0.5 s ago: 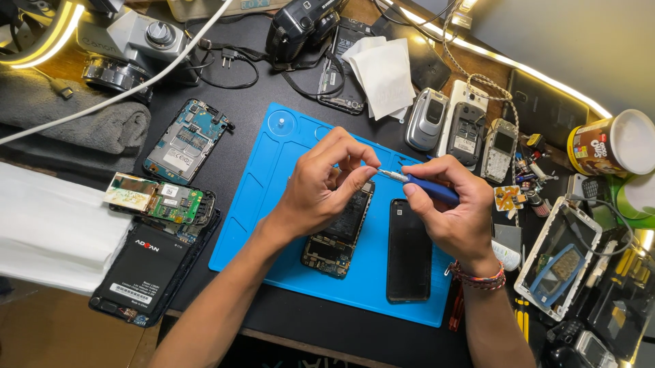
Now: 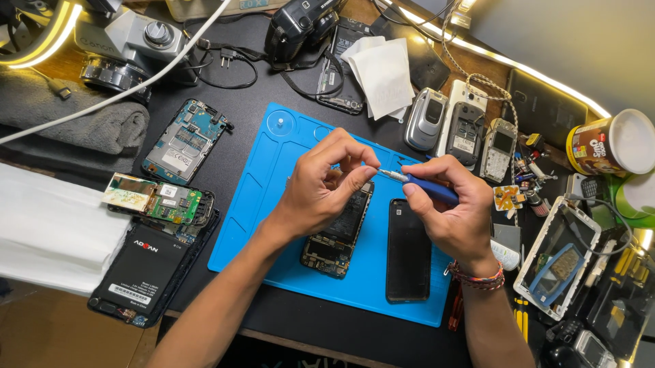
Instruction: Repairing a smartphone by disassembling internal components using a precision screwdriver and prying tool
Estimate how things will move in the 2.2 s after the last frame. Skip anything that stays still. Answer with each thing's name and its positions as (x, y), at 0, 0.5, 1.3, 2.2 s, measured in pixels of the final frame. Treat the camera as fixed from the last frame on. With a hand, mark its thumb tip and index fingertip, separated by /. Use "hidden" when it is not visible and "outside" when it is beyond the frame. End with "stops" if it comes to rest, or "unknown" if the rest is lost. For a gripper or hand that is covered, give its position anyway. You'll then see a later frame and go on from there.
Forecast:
blue precision screwdriver: (422, 186) (420, 186) (388, 180) (358, 170)
left hand: (372, 163)/(378, 162) (372, 163)/(375, 161) (323, 176)/(328, 179) (308, 188)/(327, 176)
right hand: (409, 182)/(409, 169) (406, 183)/(408, 169) (379, 177)/(376, 175) (350, 171)/(346, 167)

